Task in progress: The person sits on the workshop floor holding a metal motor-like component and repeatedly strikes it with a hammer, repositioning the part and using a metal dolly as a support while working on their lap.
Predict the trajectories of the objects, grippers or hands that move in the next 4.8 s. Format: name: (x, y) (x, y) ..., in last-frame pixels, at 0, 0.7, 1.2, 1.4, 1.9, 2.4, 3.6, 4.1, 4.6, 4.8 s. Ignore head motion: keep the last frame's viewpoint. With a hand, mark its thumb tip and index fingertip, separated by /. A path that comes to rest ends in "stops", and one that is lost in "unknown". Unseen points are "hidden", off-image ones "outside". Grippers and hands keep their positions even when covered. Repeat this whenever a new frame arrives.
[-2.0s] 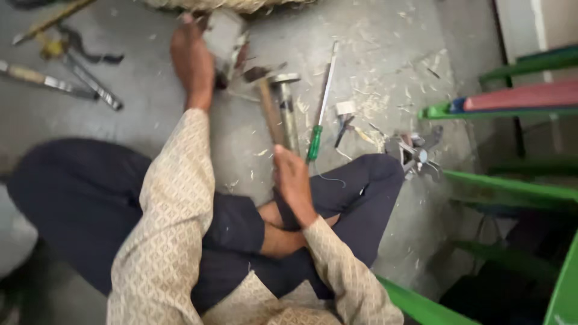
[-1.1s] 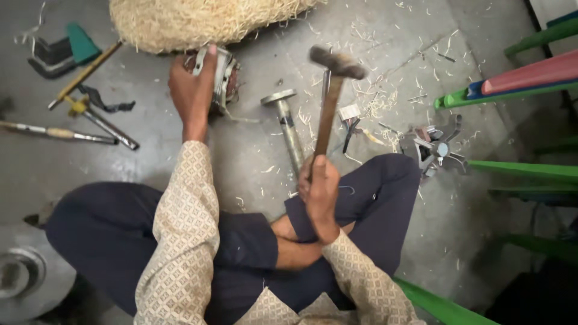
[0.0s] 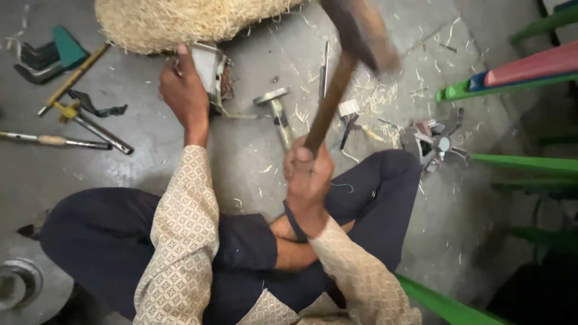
wooden-handled hammer: (336, 90) (300, 84) (243, 108) (271, 101) (248, 102) (325, 74) (269, 142) (276, 140) (269, 147) (281, 148)
metal motor stator: (208, 76) (204, 73) (206, 72) (210, 72) (208, 71) (212, 79) (186, 102) (191, 99) (203, 127) (211, 107)
left hand: (181, 47)/(187, 68) (176, 44)/(185, 67) (178, 43)/(186, 61) (180, 43)/(190, 63) (179, 41)/(186, 57) (192, 41)/(192, 62) (165, 71)/(163, 85) (160, 61)/(152, 95) (189, 88)/(172, 122) (188, 56)/(174, 91)
right hand: (291, 149)/(285, 152) (279, 142)/(280, 139) (265, 149)/(273, 151) (273, 146)/(277, 154) (266, 139)/(269, 142) (315, 133)/(306, 154) (278, 179)/(266, 205) (284, 183)/(276, 207) (282, 188)/(278, 209) (293, 189)/(287, 201)

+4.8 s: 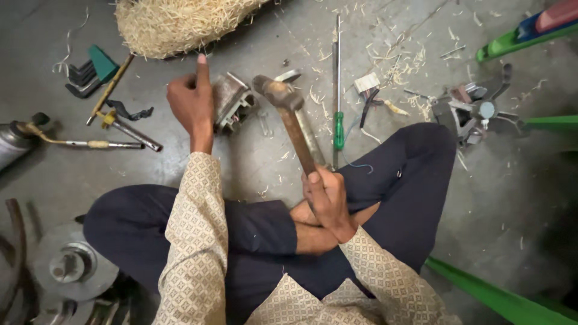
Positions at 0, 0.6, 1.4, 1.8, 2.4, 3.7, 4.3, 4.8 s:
wooden-handled hammer: (296, 134) (273, 136) (425, 66) (368, 108) (288, 125) (400, 116) (323, 116) (293, 104)
metal motor stator: (229, 102) (233, 92) (229, 84) (229, 87) (226, 88) (226, 84) (222, 95) (223, 101)
left hand: (202, 57)/(195, 92) (181, 51)/(204, 82) (250, 99)/(215, 79) (238, 106)/(200, 82) (214, 98)/(202, 80) (197, 90)/(200, 80) (216, 93)/(204, 97) (195, 92)/(209, 111)
right hand: (311, 173)/(307, 186) (298, 163)/(305, 172) (398, 145)/(370, 160) (360, 159)/(342, 174) (294, 149)/(299, 162) (312, 157)/(323, 159) (334, 145)/(317, 175) (299, 128)/(284, 161)

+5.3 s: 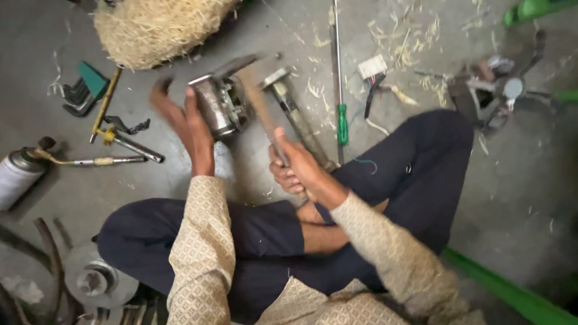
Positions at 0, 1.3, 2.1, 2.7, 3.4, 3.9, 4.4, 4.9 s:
wooden-handled hammer: (264, 113) (277, 104) (274, 91) (287, 86) (335, 79) (272, 103) (304, 94) (325, 86)
left hand: (188, 88)/(171, 82) (183, 91)/(188, 91) (168, 90)/(184, 83) (171, 88)/(184, 80) (166, 84)/(184, 78) (162, 84)/(176, 72) (161, 84)/(171, 73) (162, 83)/(174, 76)
right hand: (293, 124)/(289, 159) (299, 119)/(294, 159) (298, 123)/(301, 159) (307, 117)/(306, 153) (324, 105)/(318, 144) (304, 124)/(309, 158) (326, 137)/(322, 170) (343, 127)/(334, 162)

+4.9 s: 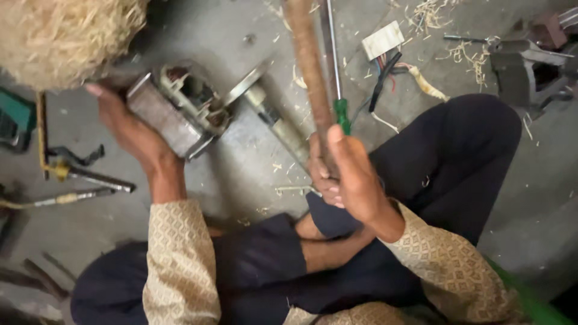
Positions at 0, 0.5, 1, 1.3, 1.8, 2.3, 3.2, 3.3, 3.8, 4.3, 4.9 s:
wooden-handled hammer: (314, 77) (278, 107) (286, 129) (264, 150) (299, 124) (248, 159) (263, 128) (289, 112) (259, 127) (265, 125) (273, 115)
metal motor stator: (178, 110) (178, 117) (184, 123) (184, 123) (184, 114) (184, 111) (185, 112) (186, 110) (185, 109) (188, 106) (193, 98)
left hand: (98, 96)/(116, 73) (102, 97)/(126, 98) (87, 139)/(168, 133) (78, 126)/(166, 117) (99, 103)/(169, 101) (96, 97)/(166, 102) (91, 95)/(164, 104) (94, 94)/(164, 102) (93, 92)/(164, 98) (106, 75)/(170, 84) (120, 58)/(178, 60)
right hand: (342, 137)/(333, 177) (316, 160)/(317, 193) (326, 178)/(327, 213) (301, 190)/(302, 220) (316, 168)/(314, 208) (296, 184)/(308, 218) (304, 168)/(311, 204) (315, 160)/(316, 199) (302, 167)/(310, 200) (309, 151)/(315, 183) (309, 141)/(313, 173)

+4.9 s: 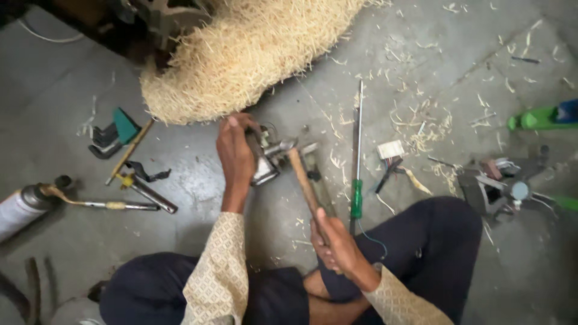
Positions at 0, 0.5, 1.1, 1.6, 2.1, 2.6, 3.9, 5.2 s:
wooden-handled hammer: (305, 183) (347, 160) (337, 160) (330, 146) (329, 137) (322, 149) (328, 149) (333, 148)
left hand: (230, 118)/(255, 130) (236, 113)/(253, 123) (234, 110)/(253, 124) (225, 116)/(249, 115) (235, 122)/(237, 126) (237, 123)/(242, 126) (221, 120)/(245, 125) (217, 122)/(242, 123)
right hand: (329, 208)/(326, 236) (347, 195)/(338, 226) (341, 192)/(334, 221) (334, 173)/(343, 195) (320, 172)/(329, 186) (320, 172)/(330, 191) (330, 171)/(334, 190) (343, 164)/(339, 192)

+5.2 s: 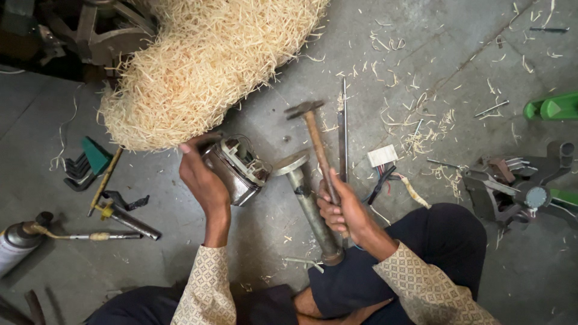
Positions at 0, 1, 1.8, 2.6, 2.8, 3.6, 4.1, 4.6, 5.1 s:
wooden-handled hammer: (321, 153) (316, 157) (299, 163) (359, 146) (299, 176) (357, 152) (306, 197) (348, 182) (319, 180)
left hand: (182, 146)/(216, 138) (172, 153)/(225, 139) (172, 151)/(225, 136) (167, 156)/(225, 136) (163, 158)/(223, 136) (169, 150)/(227, 137) (167, 148)/(228, 132) (167, 145)/(228, 131) (181, 128)/(235, 126)
right hand: (333, 170)/(330, 200) (334, 193)/(329, 223) (327, 196)/(328, 226) (358, 204)/(350, 231) (331, 209)/(335, 238) (354, 206)/(349, 233) (346, 239)/(340, 243) (349, 228)/(343, 251) (341, 212)/(341, 221)

